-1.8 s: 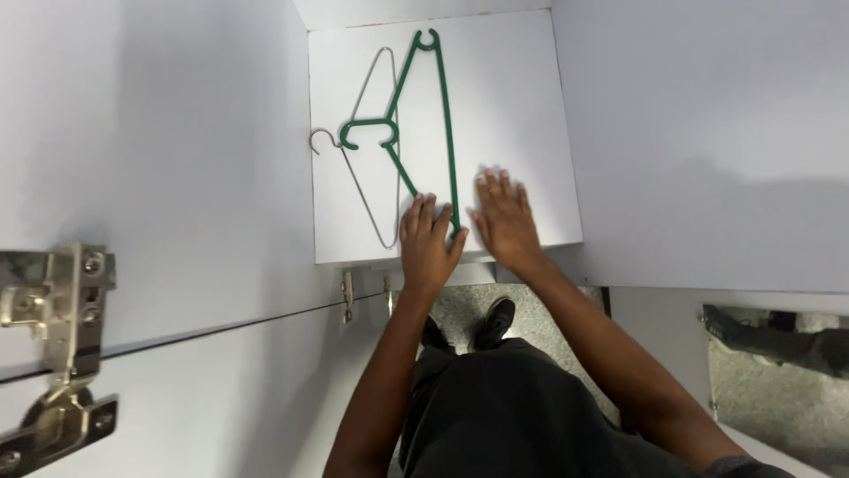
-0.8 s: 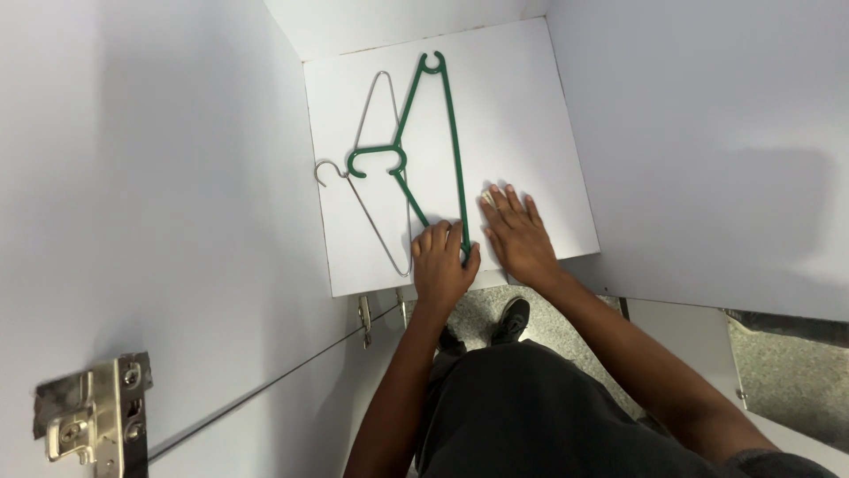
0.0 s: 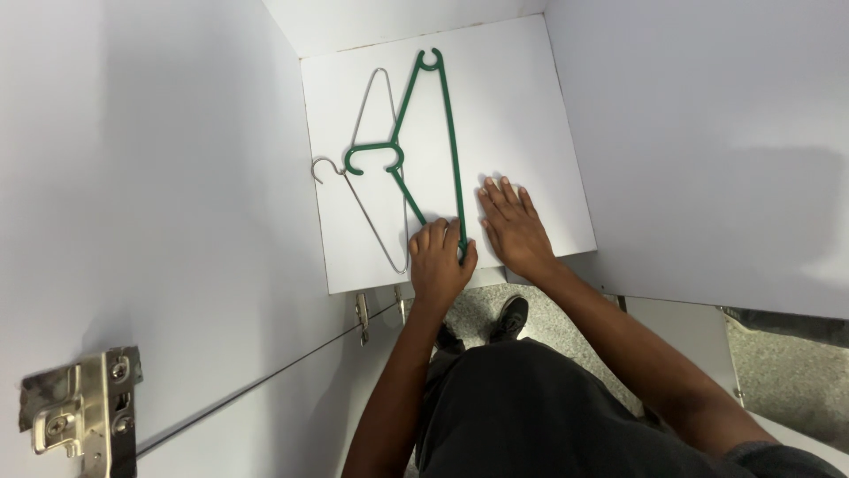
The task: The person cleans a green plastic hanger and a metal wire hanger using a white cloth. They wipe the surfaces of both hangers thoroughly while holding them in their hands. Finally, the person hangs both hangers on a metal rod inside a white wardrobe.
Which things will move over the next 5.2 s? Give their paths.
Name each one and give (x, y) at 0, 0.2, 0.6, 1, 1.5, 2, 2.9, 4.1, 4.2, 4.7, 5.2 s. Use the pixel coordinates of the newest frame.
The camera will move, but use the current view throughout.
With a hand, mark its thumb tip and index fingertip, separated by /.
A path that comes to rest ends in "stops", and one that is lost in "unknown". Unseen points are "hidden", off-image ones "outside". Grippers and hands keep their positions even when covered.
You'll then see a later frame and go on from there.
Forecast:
green plastic hanger: (424, 154) (425, 154) (425, 155) (425, 155) (424, 154) (432, 152) (458, 145) (436, 142) (436, 142) (439, 141) (427, 133)
left hand: (471, 242)/(456, 222) (471, 243)/(456, 222) (471, 243)/(455, 222) (471, 242)/(455, 221) (470, 244)/(455, 222) (465, 245)/(453, 221) (460, 239)/(453, 220) (490, 220)/(482, 190) (490, 218)/(489, 184) (495, 215)/(488, 183) (481, 201)/(470, 173)
right hand: (483, 221)/(481, 189) (492, 223)/(482, 195) (497, 222)/(482, 196) (498, 221)/(483, 196) (506, 209)/(489, 184) (507, 212)/(491, 190) (500, 210)/(501, 182) (513, 205)/(513, 176) (512, 198)/(513, 169) (500, 193)/(498, 162) (495, 187)/(489, 161)

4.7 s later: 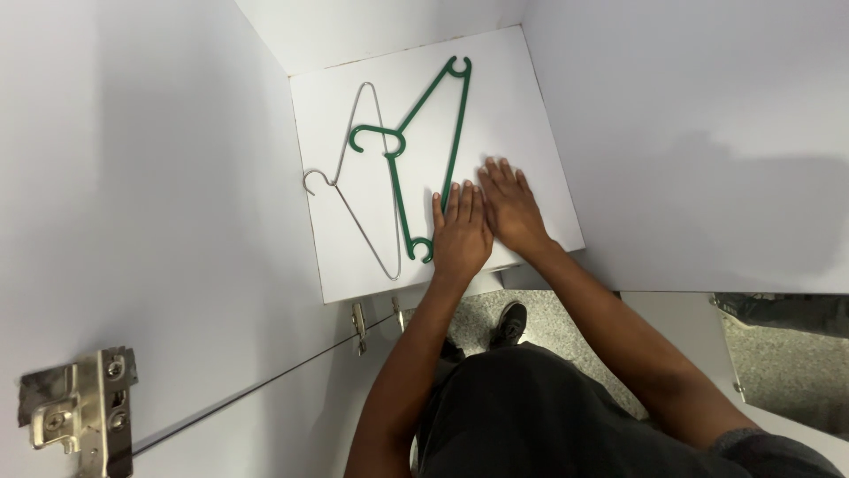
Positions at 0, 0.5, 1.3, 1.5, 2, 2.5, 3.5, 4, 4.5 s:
small white cloth: hidden hidden hidden hidden hidden hidden hidden (507, 239) (481, 243)
left hand: (484, 219)/(476, 189) (470, 207)/(458, 180) (470, 207)/(458, 181) (470, 207)/(458, 180) (469, 206)/(457, 180) (472, 216)/(457, 188) (473, 241)/(458, 208) (460, 281)/(443, 252) (461, 282)/(434, 255)
right hand: (488, 198)/(485, 168) (483, 192)/(475, 167) (485, 193)/(476, 168) (485, 193)/(476, 167) (484, 192)/(475, 167) (480, 209)/(475, 183) (485, 233)/(485, 202) (524, 256)/(501, 243) (505, 261)/(476, 250)

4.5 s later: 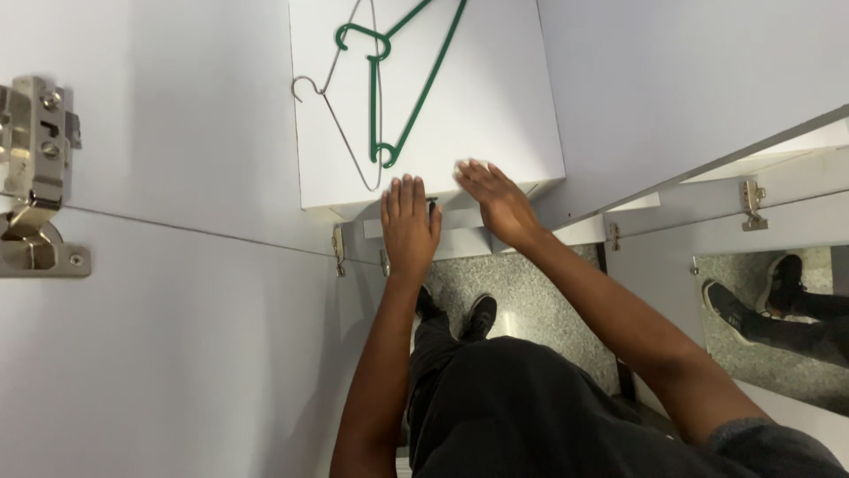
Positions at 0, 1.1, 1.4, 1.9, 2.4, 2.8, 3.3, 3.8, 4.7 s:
green plastic hanger: (406, 61) (420, 126) (422, 145) (443, 139) (434, 134) (439, 135) (443, 131) (449, 131) (432, 135)
small white cloth: (463, 170) (452, 207) (461, 228) (462, 252) (449, 228) (460, 216) (467, 202) (479, 229) (469, 231)
left hand: (441, 209)/(415, 180) (441, 217)/(429, 207) (437, 242)/(425, 230) (430, 259)/(438, 254) (428, 266)/(439, 258) (434, 265)/(444, 258) (439, 266)/(446, 260) (446, 265)/(451, 261) (463, 273)/(464, 247)
right hand: (485, 191)/(457, 176) (443, 180)/(436, 184) (453, 203)/(443, 201) (467, 263)/(458, 252) (454, 248)/(441, 236) (464, 233)/(450, 225) (468, 224)/(459, 218) (472, 233)/(459, 209) (473, 251)/(459, 232)

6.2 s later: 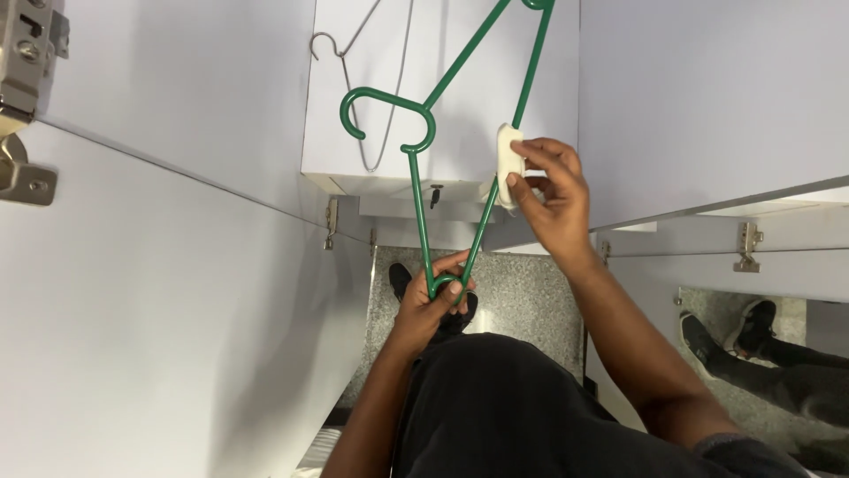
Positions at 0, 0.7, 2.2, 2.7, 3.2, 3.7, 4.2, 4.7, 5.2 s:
green plastic hanger: (468, 133) (474, 137) (471, 156) (470, 157) (472, 159) (526, 172) (516, 149) (521, 150) (443, 119)
small white cloth: (508, 163) (498, 163) (546, 75) (544, 104) (533, 142) (493, 203) (497, 180) (445, 238) (418, 213)
left hand: (458, 281)/(465, 251) (456, 287)/(463, 258) (448, 299)/(454, 276) (449, 304)/(455, 280) (451, 301)/(458, 281) (456, 300)/(467, 287) (477, 282)/(462, 274) (445, 258)/(430, 235) (421, 251)/(419, 235)
right hand: (508, 179)/(514, 151) (516, 182)/(499, 167) (561, 103)/(550, 77) (556, 115)/(549, 85) (539, 128)/(546, 102) (489, 190)/(498, 175) (493, 179)/(501, 162) (460, 249)/(444, 227) (433, 221)/(425, 203)

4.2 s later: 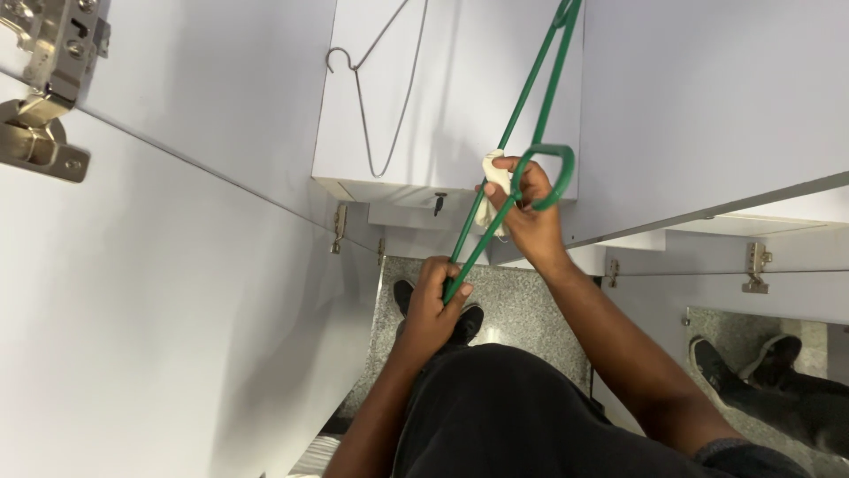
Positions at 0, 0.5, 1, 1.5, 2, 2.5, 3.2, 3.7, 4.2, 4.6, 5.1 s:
green plastic hanger: (515, 159) (520, 162) (445, 130) (490, 141) (479, 159) (482, 153) (489, 171) (507, 187) (487, 179) (491, 182) (495, 183)
small white cloth: (495, 189) (443, 243) (417, 218) (471, 187) (457, 214) (440, 229) (501, 185) (521, 184) (528, 153) (539, 159) (541, 158)
left hand: (474, 287)/(459, 280) (444, 264)/(430, 241) (420, 256)/(420, 241) (446, 267)/(442, 256) (434, 281)/(432, 265) (417, 270)/(418, 260) (433, 276)/(432, 264) (441, 289)/(441, 276) (431, 285)/(433, 254) (433, 287)/(441, 255) (431, 289)/(441, 257)
right hand: (490, 187)/(499, 171) (458, 255)/(442, 232) (432, 226)/(424, 208) (485, 199)/(480, 184) (472, 231)/(453, 215) (446, 246)/(436, 226) (473, 204)/(484, 196) (514, 195)/(513, 174) (518, 172)/(531, 140) (530, 171)/(541, 146) (540, 173)/(550, 145)

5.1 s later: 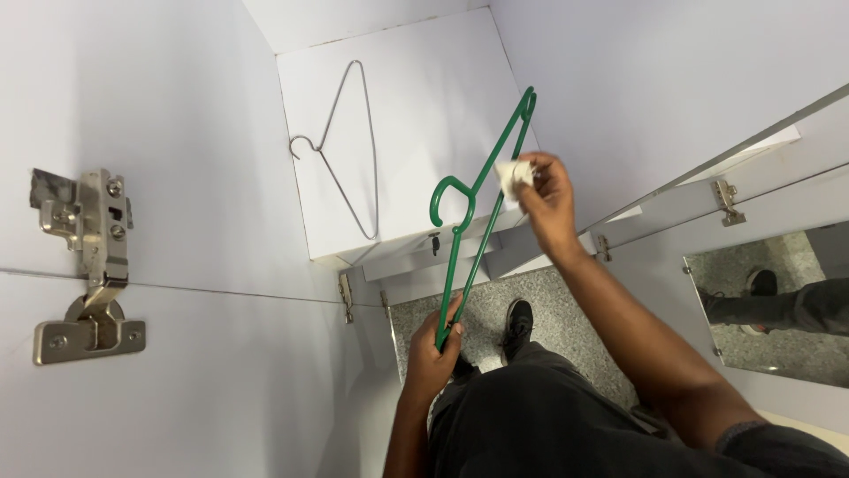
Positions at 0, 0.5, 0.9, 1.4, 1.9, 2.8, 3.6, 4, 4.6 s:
green plastic hanger: (483, 212) (491, 213) (486, 214) (475, 213) (460, 208) (466, 193) (460, 200) (466, 197) (491, 190)
small white cloth: (515, 177) (522, 170) (512, 185) (500, 193) (479, 207) (467, 244) (469, 226) (477, 275) (496, 300)
left hand: (460, 329)/(458, 295) (461, 327)/(462, 295) (459, 327)/(457, 296) (454, 324)/(458, 325) (453, 321)/(452, 326) (459, 311)/(448, 326) (458, 320)/(446, 332) (462, 315)/(451, 320) (473, 320)/(447, 295)
right hand: (519, 190)/(519, 164) (516, 178)/(526, 159) (517, 180)/(526, 173) (502, 190)/(508, 184) (492, 207)/(496, 204) (472, 236)/(461, 221) (472, 232)/(461, 221) (484, 254)/(467, 253) (479, 271)/(481, 282)

